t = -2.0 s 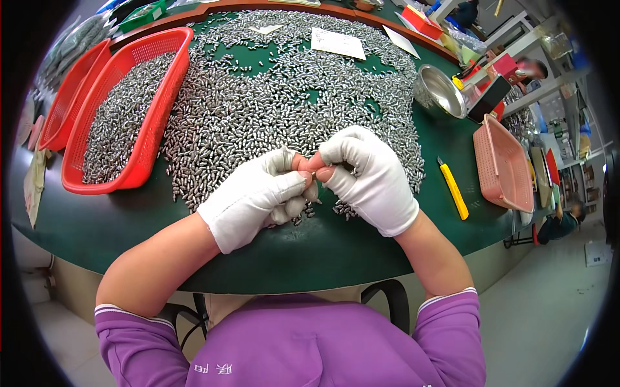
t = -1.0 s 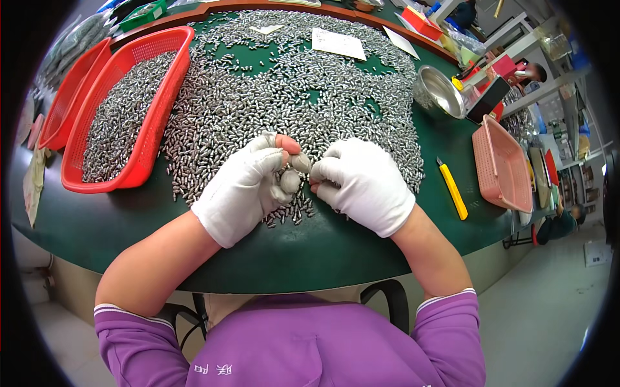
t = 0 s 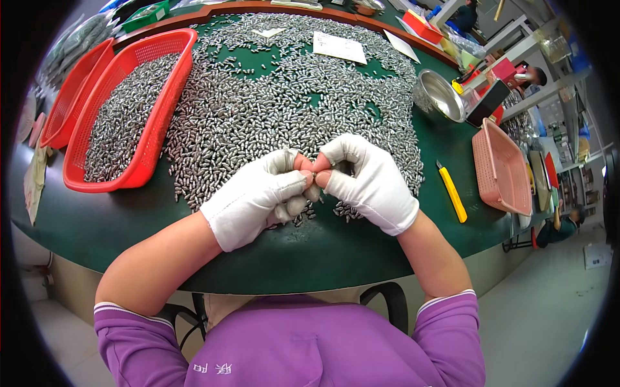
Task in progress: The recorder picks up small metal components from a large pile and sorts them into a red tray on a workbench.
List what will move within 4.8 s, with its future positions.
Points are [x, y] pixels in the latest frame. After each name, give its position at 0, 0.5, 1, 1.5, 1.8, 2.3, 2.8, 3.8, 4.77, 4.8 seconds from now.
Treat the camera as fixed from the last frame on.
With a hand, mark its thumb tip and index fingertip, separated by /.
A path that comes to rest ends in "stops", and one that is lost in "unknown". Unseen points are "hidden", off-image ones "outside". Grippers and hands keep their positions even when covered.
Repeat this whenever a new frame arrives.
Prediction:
left hand: [310, 176]/[309, 171] [299, 159]/[300, 158] [315, 177]/[311, 173] [312, 174]/[312, 181] [302, 164]/[306, 166] [291, 149]/[300, 152] [309, 172]/[309, 167] [309, 174]/[307, 179] [306, 156]/[306, 165] [306, 156]/[305, 165]
right hand: [317, 173]/[318, 167] [328, 203]/[329, 193] [327, 177]/[329, 167] [330, 167]/[330, 157] [332, 164]/[331, 155] [322, 186]/[322, 178] [319, 175]/[322, 167] [323, 177]/[323, 169] [417, 138]/[420, 140] [432, 151]/[435, 154]

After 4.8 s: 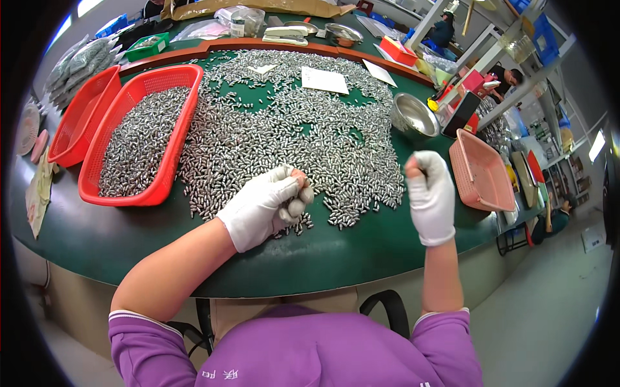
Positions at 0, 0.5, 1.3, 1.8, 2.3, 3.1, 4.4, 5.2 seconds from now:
handful of small metal components: hidden hidden hidden [291, 172] hidden hidden hidden [276, 206]
left hand: [303, 176]/[302, 184] [304, 180]/[303, 186] [296, 174]/[297, 172] [286, 169]/[286, 166] [281, 168]/[285, 168] [298, 182]/[298, 182] [277, 196]/[288, 213] [270, 190]/[283, 209]
right hand: [407, 164]/[410, 166] [489, 238]/[491, 239] [298, 174]/[293, 169] [327, 165]/[326, 161] [312, 182]/[316, 179] [306, 173]/[297, 169] [313, 203]/[311, 205] [316, 215]/[313, 214]

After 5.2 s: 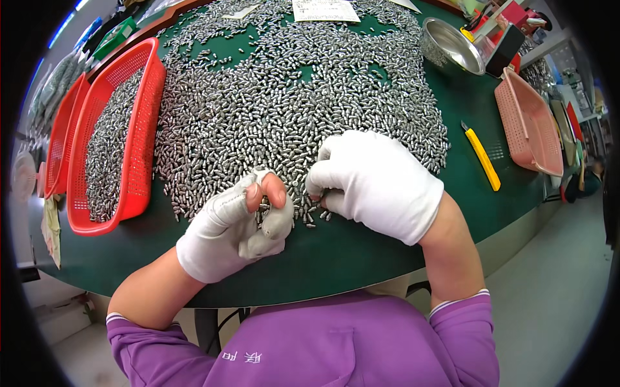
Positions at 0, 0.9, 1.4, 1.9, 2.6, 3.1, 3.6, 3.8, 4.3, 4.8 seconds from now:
handful of small metal components: [264, 201] [279, 200] [286, 199] hidden hidden [286, 202] [279, 197] [274, 204] hidden hidden
left hand: [252, 182]/[277, 202] [285, 204]/[293, 207] [277, 194]/[288, 198] [269, 184]/[285, 194] [268, 188]/[284, 181] [278, 198]/[288, 195] [271, 192]/[283, 190] [268, 190]/[284, 187] [272, 194]/[285, 193] [274, 192]/[286, 192]
right hand: [332, 191]/[328, 190] [304, 199]/[298, 187] [302, 187]/[298, 175] [298, 197]/[288, 182] [325, 182]/[328, 174] [301, 201]/[299, 190] [320, 174]/[322, 168] [320, 182]/[322, 175] [322, 171]/[325, 166] [315, 175]/[319, 168]

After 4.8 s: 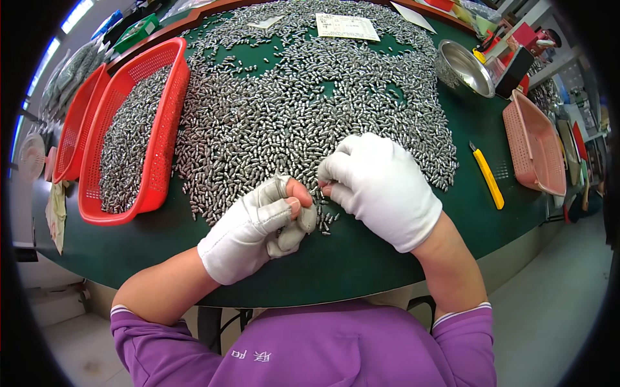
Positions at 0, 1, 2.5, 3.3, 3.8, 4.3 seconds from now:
right hand: [332, 187]/[336, 180] [332, 196]/[337, 191] [316, 207]/[317, 197] [315, 210]/[314, 198] [337, 153]/[346, 149] [312, 205]/[316, 196]

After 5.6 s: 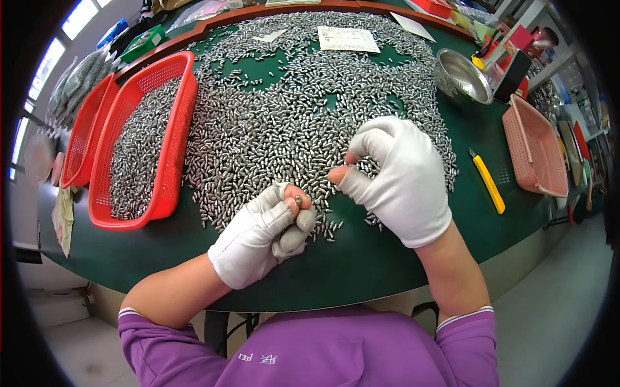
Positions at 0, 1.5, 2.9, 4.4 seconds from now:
handful of small metal components: [298, 201] [303, 208] [306, 215] hidden
left hand: [293, 198]/[303, 203] [299, 207]/[305, 209] stops
right hand: [344, 164]/[354, 155] [331, 181]/[329, 173] [314, 214]/[309, 204] [322, 199]/[323, 190]

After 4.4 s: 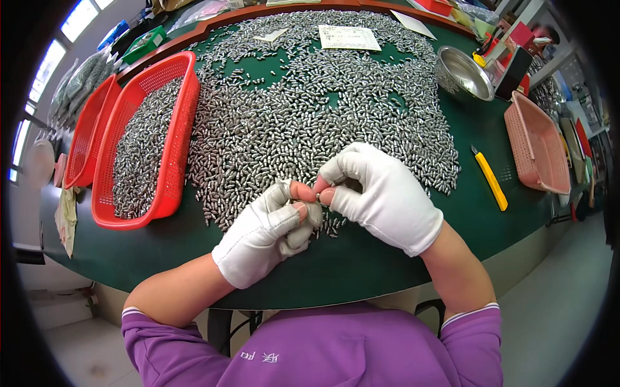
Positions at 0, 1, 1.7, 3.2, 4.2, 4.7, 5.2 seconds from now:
yellow utility knife: [490, 179] [490, 179] [490, 179] [503, 170] [344, 282] [338, 281] [340, 279]
left hand: [303, 207]/[311, 197] [306, 210]/[303, 204] [305, 188]/[309, 203] [198, 211]/[189, 217] [300, 262]/[302, 262] [303, 265]/[298, 268] [307, 270]/[302, 271]
right hand: [326, 196]/[327, 188] [319, 205]/[320, 199] [384, 111]/[380, 114] [501, 175]/[505, 170] [368, 310]/[356, 279] [363, 315]/[353, 279] [368, 304]/[345, 276]

